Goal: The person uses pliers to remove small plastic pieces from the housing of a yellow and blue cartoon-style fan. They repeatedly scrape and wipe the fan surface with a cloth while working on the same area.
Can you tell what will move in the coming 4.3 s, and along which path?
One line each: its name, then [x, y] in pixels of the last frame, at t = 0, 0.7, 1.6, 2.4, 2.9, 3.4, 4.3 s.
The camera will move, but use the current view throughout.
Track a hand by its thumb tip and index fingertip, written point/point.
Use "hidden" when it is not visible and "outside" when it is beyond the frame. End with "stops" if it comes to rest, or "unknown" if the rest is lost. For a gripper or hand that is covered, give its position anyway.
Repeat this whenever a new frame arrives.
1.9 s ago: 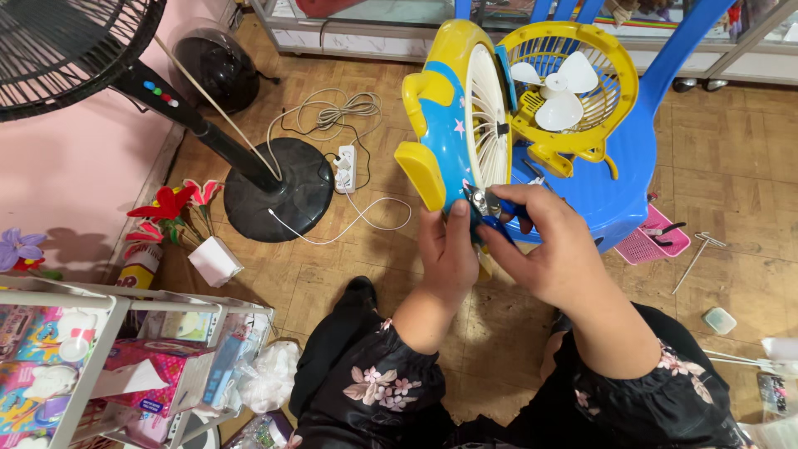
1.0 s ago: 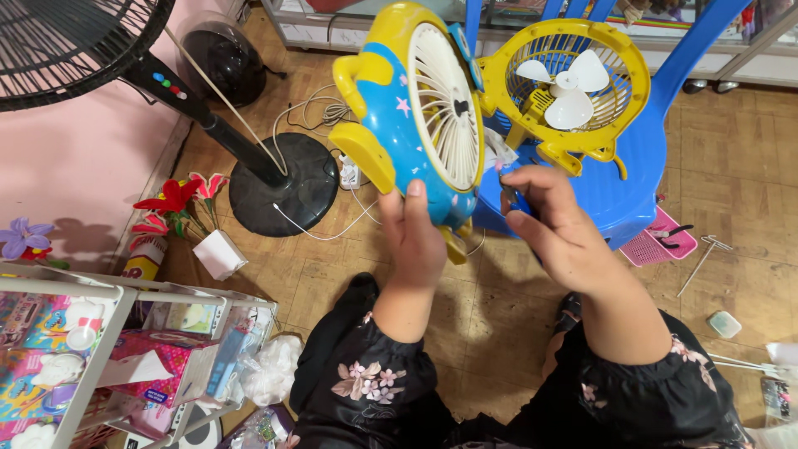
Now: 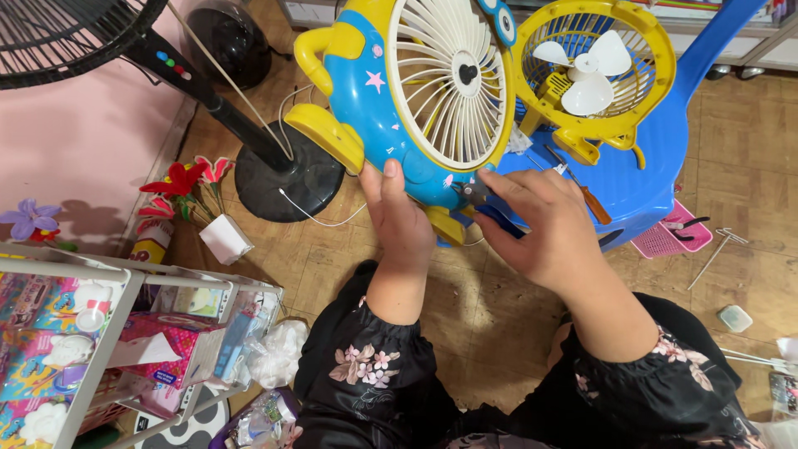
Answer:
yellow and blue cartoon fan front housing: [424, 87] [426, 90] [436, 92] [418, 90] [402, 87] stops
blue-handled cutting pliers: [489, 206] [495, 202] [496, 203] [502, 195] [517, 206] [491, 204] [491, 204]
left hand: [388, 165]/[392, 130] [392, 164]/[391, 128] [397, 163]/[397, 132] [379, 162]/[374, 126] [368, 163]/[362, 126] [366, 163]/[357, 128] [374, 174]/[366, 134]
right hand: [482, 223]/[481, 174] [488, 220]/[489, 167] [488, 218]/[487, 167] [493, 217]/[493, 171] [528, 199]/[496, 160] [479, 224]/[480, 184] [481, 222]/[482, 180]

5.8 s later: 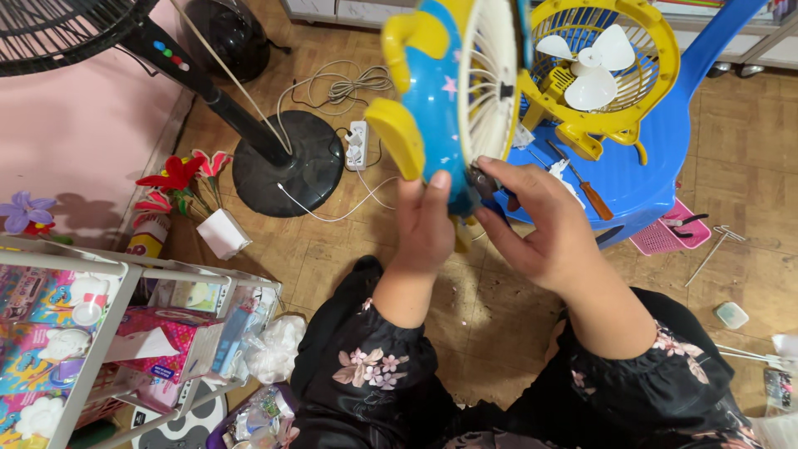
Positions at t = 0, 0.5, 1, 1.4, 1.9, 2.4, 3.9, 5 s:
yellow and blue cartoon fan front housing: [464, 97] [476, 106] [472, 106] [477, 106] [475, 105] [468, 104] [476, 106] [458, 104]
blue-handled cutting pliers: [487, 193] [486, 195] [482, 194] [483, 196] [484, 196] [488, 197] [487, 197] [530, 188]
left hand: [441, 177]/[444, 143] [457, 183]/[464, 159] [454, 183]/[457, 158] [459, 184]/[460, 156] [459, 184]/[459, 155] [454, 179]/[457, 158] [459, 181]/[461, 155] [445, 176]/[434, 138]
right hand: [482, 219]/[486, 163] [485, 217]/[482, 166] [482, 216]/[478, 167] [483, 218]/[480, 169] [482, 217]/[481, 167] [484, 214]/[483, 167] [483, 217]/[482, 166] [516, 207]/[532, 146]

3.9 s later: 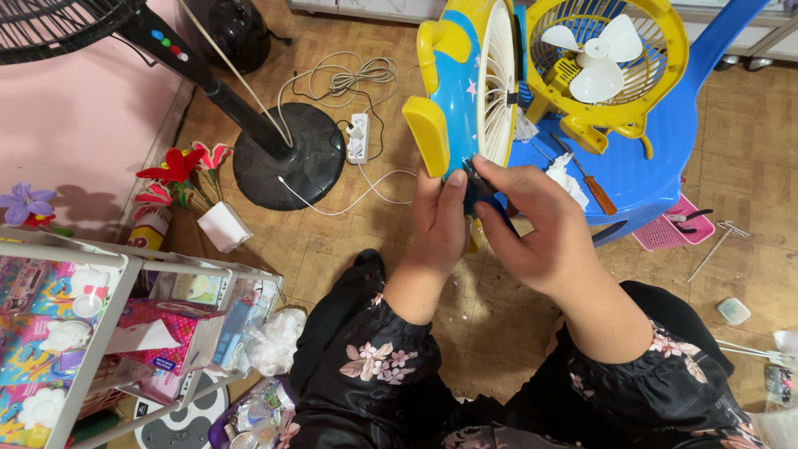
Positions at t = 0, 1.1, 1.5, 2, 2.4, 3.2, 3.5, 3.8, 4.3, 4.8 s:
yellow and blue cartoon fan front housing: [474, 97] [456, 96] [453, 105] [454, 134] [461, 127] [457, 243] [432, 204] [404, 133] [344, 66] [341, 67]
blue-handled cutting pliers: [485, 191] [529, 181] [560, 194] [508, 208] [531, 176] [487, 221] [477, 216] [518, 193] [469, 195] [453, 200]
left hand: [457, 175]/[459, 148] [442, 170]/[431, 131] [417, 166]/[411, 136] [428, 222]/[435, 197] [468, 247]/[446, 192] [394, 161]/[461, 204] [443, 201]/[455, 214] [411, 182]/[412, 144] [401, 167]/[379, 135] [407, 172]/[406, 139]
right hand: [481, 211]/[479, 159] [514, 201]/[531, 139] [524, 218]/[549, 150] [480, 189]/[511, 121] [500, 176]/[510, 103] [482, 233]/[451, 203] [479, 237]/[456, 209] [505, 152]/[500, 148] [452, 220]/[465, 162] [445, 221]/[450, 168]

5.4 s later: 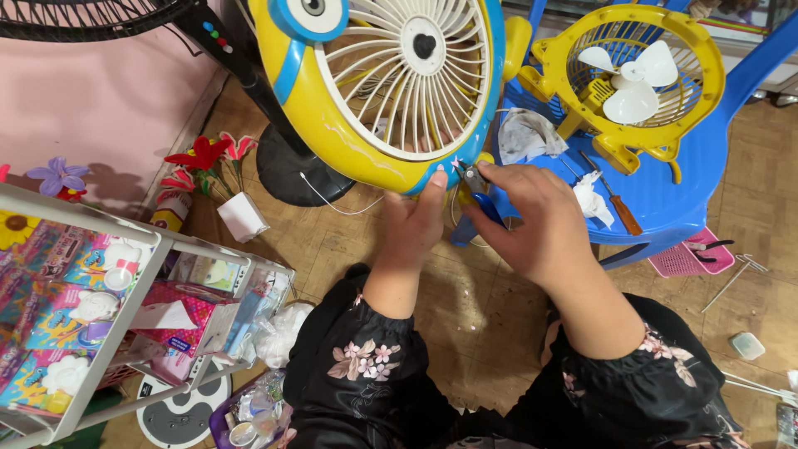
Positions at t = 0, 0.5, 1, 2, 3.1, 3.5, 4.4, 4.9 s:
yellow and blue cartoon fan front housing: [389, 70] [381, 70] [377, 71] [364, 70] [404, 73] [397, 71] stops
blue-handled cutting pliers: [481, 195] [480, 198] [480, 199] [489, 194] [509, 184] [507, 185] [535, 164] [501, 187]
left hand: [444, 175]/[446, 142] [440, 173]/[440, 142] [440, 176]/[434, 143] [437, 172]/[430, 137] [415, 183]/[440, 147] [405, 186]/[437, 143] [382, 170]/[422, 133] [393, 180]/[426, 143]
right hand: [469, 212]/[482, 165] [469, 216]/[477, 167] [468, 218]/[476, 171] [472, 208]/[484, 172] [489, 200]/[506, 151] [492, 200]/[505, 158] [513, 176]/[532, 141] [487, 204]/[496, 160]

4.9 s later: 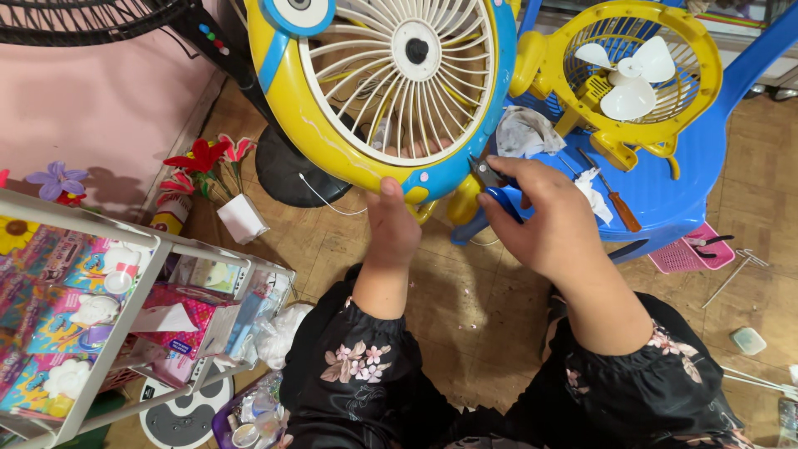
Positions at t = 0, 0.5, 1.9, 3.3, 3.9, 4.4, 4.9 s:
yellow and blue cartoon fan front housing: [389, 72] [391, 73] [404, 76] [393, 76] [420, 78] [430, 78] [436, 78]
blue-handled cutting pliers: [496, 187] [499, 186] [505, 184] [514, 178] [485, 204] [564, 159] [603, 171]
left hand: [387, 182]/[420, 144] [388, 182]/[425, 143] [401, 185]/[427, 146] [387, 189]/[419, 145] [414, 174]/[434, 143] [451, 181]/[449, 150] [424, 184]/[430, 163]
right hand: [483, 204]/[491, 160] [485, 201]/[494, 158] [489, 201]/[500, 158] [495, 190]/[510, 153] [476, 219]/[475, 175] [572, 144]/[567, 112] [567, 181]/[567, 160]

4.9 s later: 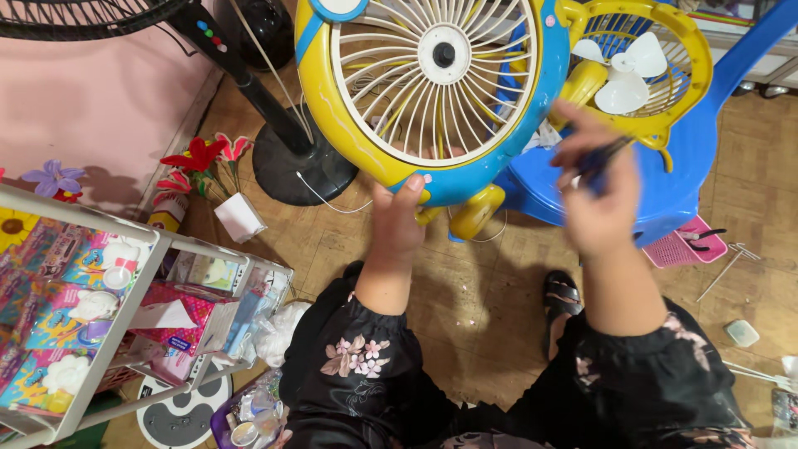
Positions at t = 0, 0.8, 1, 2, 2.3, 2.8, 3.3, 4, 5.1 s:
yellow and blue cartoon fan front housing: [431, 75] [421, 78] [420, 81] [473, 96] [448, 89] [447, 77] [441, 79] [435, 77] [385, 91]
blue-handled cutting pliers: [596, 165] [552, 146] [586, 123] [511, 174] [561, 163] [592, 152] [527, 199] [523, 191] [510, 190]
left hand: [421, 180]/[427, 159] [389, 171]/[418, 148] [421, 174]/[425, 149] [462, 198]/[456, 176] [424, 187]/[430, 155] [442, 186]/[442, 153] [446, 183]/[437, 149] [447, 187]/[445, 150] [451, 192]/[445, 160]
right hand: [561, 175]/[561, 154] [543, 160]/[585, 93] [611, 128]/[606, 85] [500, 200]/[506, 142] [586, 165]/[571, 100] [581, 168]/[547, 138] [493, 205]/[483, 179] [496, 216]/[483, 184] [497, 205]/[471, 197]

